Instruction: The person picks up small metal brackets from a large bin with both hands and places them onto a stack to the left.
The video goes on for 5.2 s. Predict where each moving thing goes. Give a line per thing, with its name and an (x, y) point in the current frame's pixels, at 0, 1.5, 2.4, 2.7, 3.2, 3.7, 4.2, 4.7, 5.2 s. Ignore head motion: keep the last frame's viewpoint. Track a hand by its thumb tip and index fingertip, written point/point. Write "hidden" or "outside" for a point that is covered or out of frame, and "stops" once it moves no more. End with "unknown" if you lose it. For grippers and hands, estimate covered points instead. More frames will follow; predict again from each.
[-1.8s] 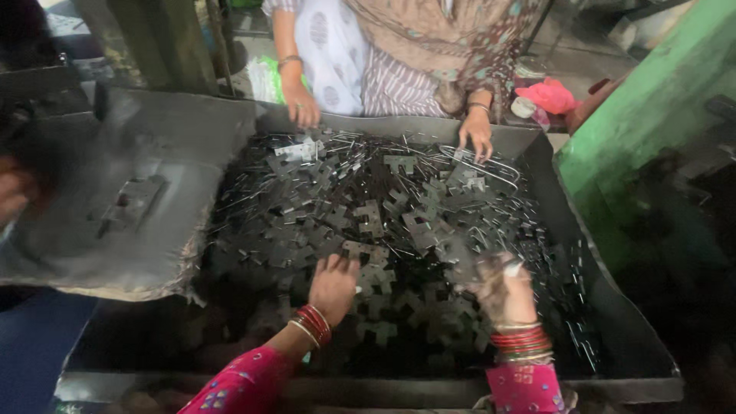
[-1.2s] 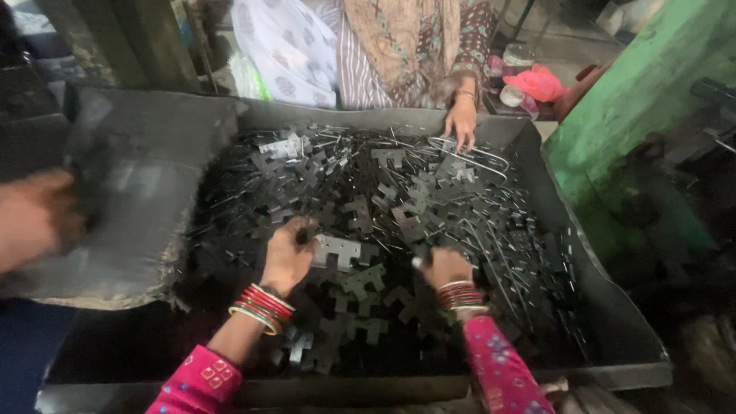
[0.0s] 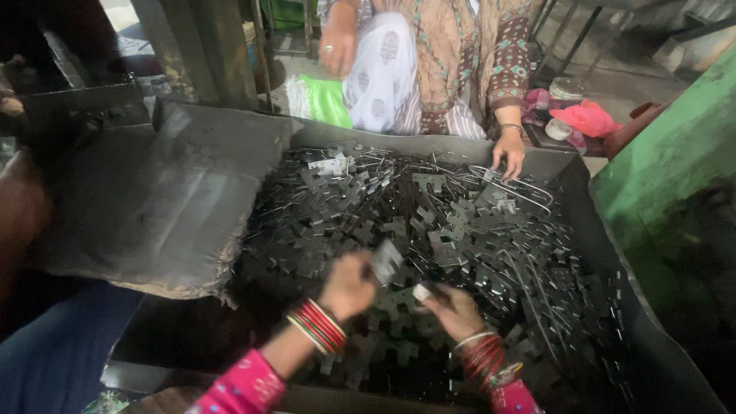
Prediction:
notched metal hinge bracket: (386, 262) (175, 214) stops
notched metal hinge bracket: hidden (389, 280) (403, 300) (345, 241) (163, 197) (154, 219) stops
notched metal hinge bracket: hidden hidden hidden hidden hidden hidden (385, 286) (373, 248) (400, 300)
notched metal hinge leaf: hidden hidden hidden hidden hidden (507, 270) (445, 296) (514, 269) (406, 305)
left hand: (374, 274)/(377, 263) (376, 277)/(374, 271) (420, 314)/(399, 285) (336, 254)/(338, 235) (136, 182)/(109, 156) (389, 335)/(395, 322) (389, 320)/(393, 313) (369, 244)/(378, 243) (406, 315)/(405, 289)
right hand: (422, 298)/(419, 286) (425, 294)/(429, 283) (418, 289)/(409, 287) (420, 315)/(433, 303) (427, 329)/(436, 303) (537, 275)/(534, 263) (433, 304)/(436, 287) (493, 277)/(496, 263) (416, 305)/(414, 300)

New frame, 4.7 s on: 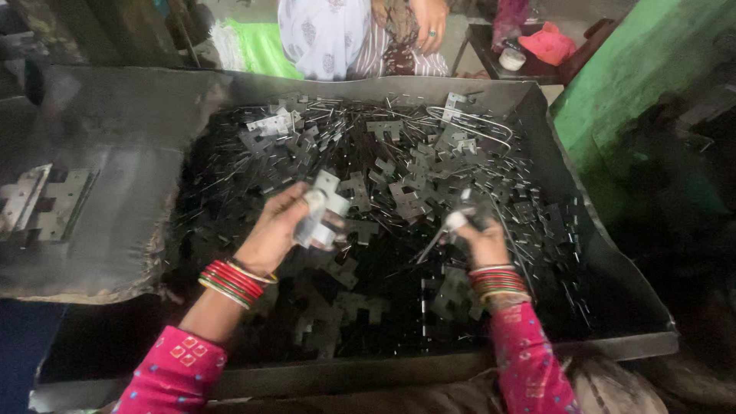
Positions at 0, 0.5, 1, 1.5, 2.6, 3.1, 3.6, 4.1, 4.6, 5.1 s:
notched metal hinge bracket: (322, 210) (363, 259) (109, 162) (90, 190) hidden hidden hidden hidden hidden hidden
notched metal hinge leaf: (474, 213) (370, 264) hidden hidden hidden hidden hidden hidden hidden hidden
notched metal hinge bracket: hidden hidden hidden hidden (379, 301) (344, 221) (371, 247) (81, 148) (39, 211) hidden
notched metal hinge leaf: hidden hidden hidden (447, 229) (389, 272) (454, 259) hidden hidden hidden hidden
notched metal hinge leaf: hidden hidden hidden hidden hidden hidden hidden hidden (446, 251) (483, 235)
left hand: (318, 207)/(328, 205) (369, 274)/(366, 248) (123, 175)/(117, 170) (343, 268)/(339, 267) (377, 310)/(384, 303) (338, 224)/(338, 212) (354, 258)/(356, 236) (83, 173)/(73, 149) (331, 268)/(330, 266) (339, 310)/(333, 308)
right hand: (454, 223)/(456, 209) (380, 261)/(378, 257) (440, 303)/(436, 282) (486, 236)/(477, 219) (400, 273)/(396, 269) (454, 231)/(446, 224) (429, 259)/(435, 247) (430, 291)/(435, 262) (436, 260)/(451, 228) (467, 238)/(455, 226)

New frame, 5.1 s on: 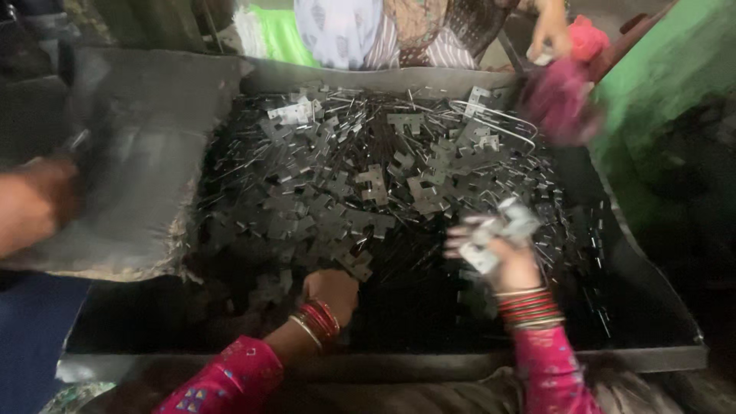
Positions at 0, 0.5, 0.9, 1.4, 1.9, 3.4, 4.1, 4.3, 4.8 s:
notched metal hinge leaf: (500, 233) (390, 278) (482, 227) (396, 263) hidden hidden hidden hidden hidden
notched metal hinge bracket: hidden (363, 260) (360, 217) (389, 262) (80, 165) hidden hidden hidden hidden
notched metal hinge bracket: hidden hidden hidden hidden hidden (326, 218) (390, 258) (349, 211) (242, 184)
left hand: (348, 300)/(342, 297) (358, 262)/(354, 264) (343, 221)/(347, 206) (389, 280)/(388, 255) (98, 168)/(73, 157) (316, 206)/(322, 201) (399, 277)/(382, 240) (334, 236)/(333, 213) (161, 145)/(123, 108)
right hand: (484, 235)/(471, 223) (405, 285)/(400, 273) (465, 235)/(463, 227) (408, 254)/(391, 261) (470, 282)/(475, 277) (397, 295)/(378, 278) (398, 250)/(387, 249) (396, 251)/(414, 242) (447, 223)/(444, 209)

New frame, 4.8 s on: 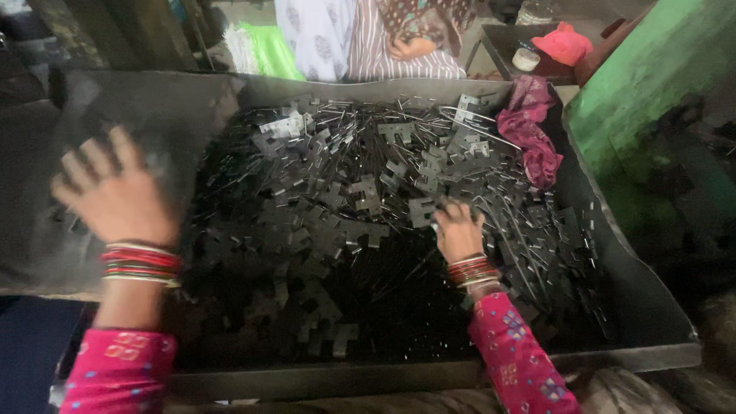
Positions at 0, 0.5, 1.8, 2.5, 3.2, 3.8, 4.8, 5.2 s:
notched metal hinge bracket: (235, 202) (115, 178) hidden hidden hidden hidden hidden hidden
notched metal hinge bracket: (425, 212) (530, 226) (374, 275) (131, 160) (95, 207) (95, 207) hidden hidden
notched metal hinge leaf: hidden hidden hidden (436, 234) (488, 235) (363, 303) hidden hidden
notched metal hinge bracket: hidden hidden hidden hidden hidden (337, 237) (130, 182) (79, 208)
left hand: (153, 167)/(114, 133) (378, 244)/(381, 223) (380, 297)/(368, 266) (132, 205)/(126, 191) (362, 343)/(354, 323) (314, 252)/(322, 230) (119, 208)/(98, 185) (285, 233)/(272, 243)
right hand: (441, 230)/(437, 216) (568, 208)/(532, 206) (391, 254)/(379, 260) (457, 213)/(462, 208) (487, 228)/(485, 210) (373, 311)/(365, 302) (447, 231)/(463, 223) (463, 222)/(471, 221)

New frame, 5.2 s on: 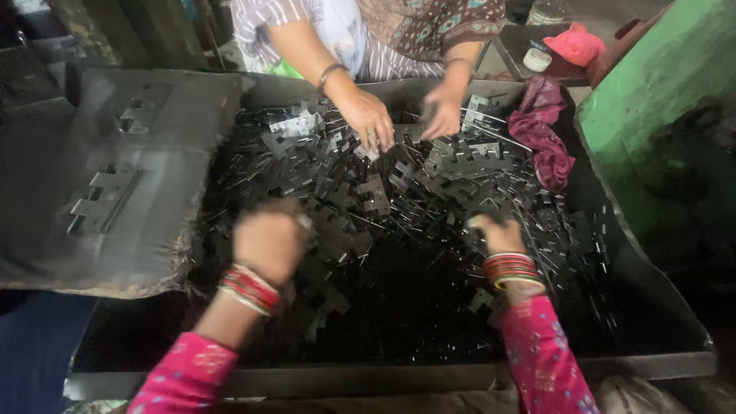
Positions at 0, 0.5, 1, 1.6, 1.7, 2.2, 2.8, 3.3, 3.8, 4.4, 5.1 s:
notched metal hinge bracket: hidden (336, 245) (345, 240) (336, 238) (376, 258) (233, 165) (105, 200) (105, 200) (105, 200) (105, 200) hidden
notched metal hinge leaf: (489, 216) (483, 227) (416, 236) (432, 248) (386, 259) hidden hidden hidden hidden hidden hidden
notched metal hinge bracket: hidden hidden hidden hidden hidden hidden hidden (507, 191) (417, 243) (449, 231) (465, 246)
left hand: (298, 230)/(285, 239) (326, 257)/(323, 259) (335, 251)/(331, 221) (335, 232)/(338, 219) (373, 266)/(361, 249) (229, 197)/(236, 173) (211, 179)/(208, 169) (338, 266)/(340, 250) (330, 259)/(333, 252) (339, 260)/(346, 241) (346, 262)/(349, 248)
right hand: (475, 225)/(483, 224) (485, 219)/(474, 212) (410, 248)/(420, 238) (427, 232)/(415, 233) (396, 245)/(385, 251) (440, 221)/(456, 219) (447, 226)/(462, 209) (525, 215)/(517, 210) (411, 251)/(409, 237) (434, 243)/(434, 229) (453, 232)/(446, 233)

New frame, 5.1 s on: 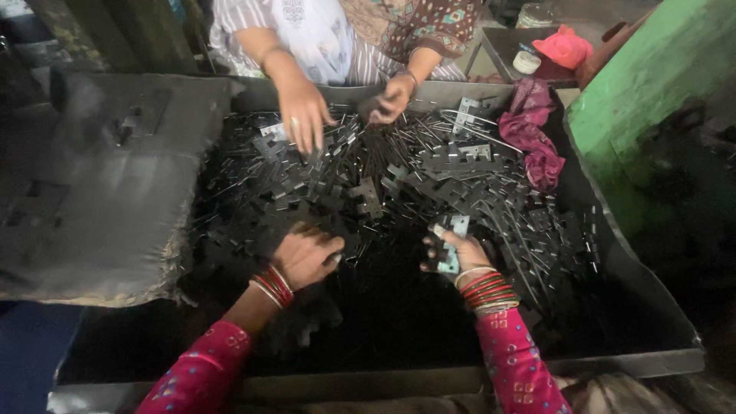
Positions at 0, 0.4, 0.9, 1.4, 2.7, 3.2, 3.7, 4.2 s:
notched metal hinge bracket: (453, 244) (452, 246) (432, 253) (346, 244) (86, 206) (86, 206) hidden hidden
notched metal hinge bracket: hidden hidden hidden hidden hidden (335, 244) (321, 225) (346, 251)
notched metal hinge leaf: hidden hidden hidden hidden (466, 270) (438, 248) (441, 235) (451, 260)
left hand: (334, 264)/(337, 249) (339, 287)/(339, 273) (340, 285)/(340, 276) (332, 255)/(339, 233) (311, 259)/(321, 240) (326, 260)/(331, 237) (298, 230)/(307, 208) (348, 246)/(349, 234)
right hand: (441, 231)/(434, 231) (439, 235)/(436, 233) (418, 247)/(415, 246) (375, 277)/(375, 264) (476, 236)/(458, 244) (445, 263)/(443, 246) (452, 253)/(446, 229) (444, 246)/(432, 245)

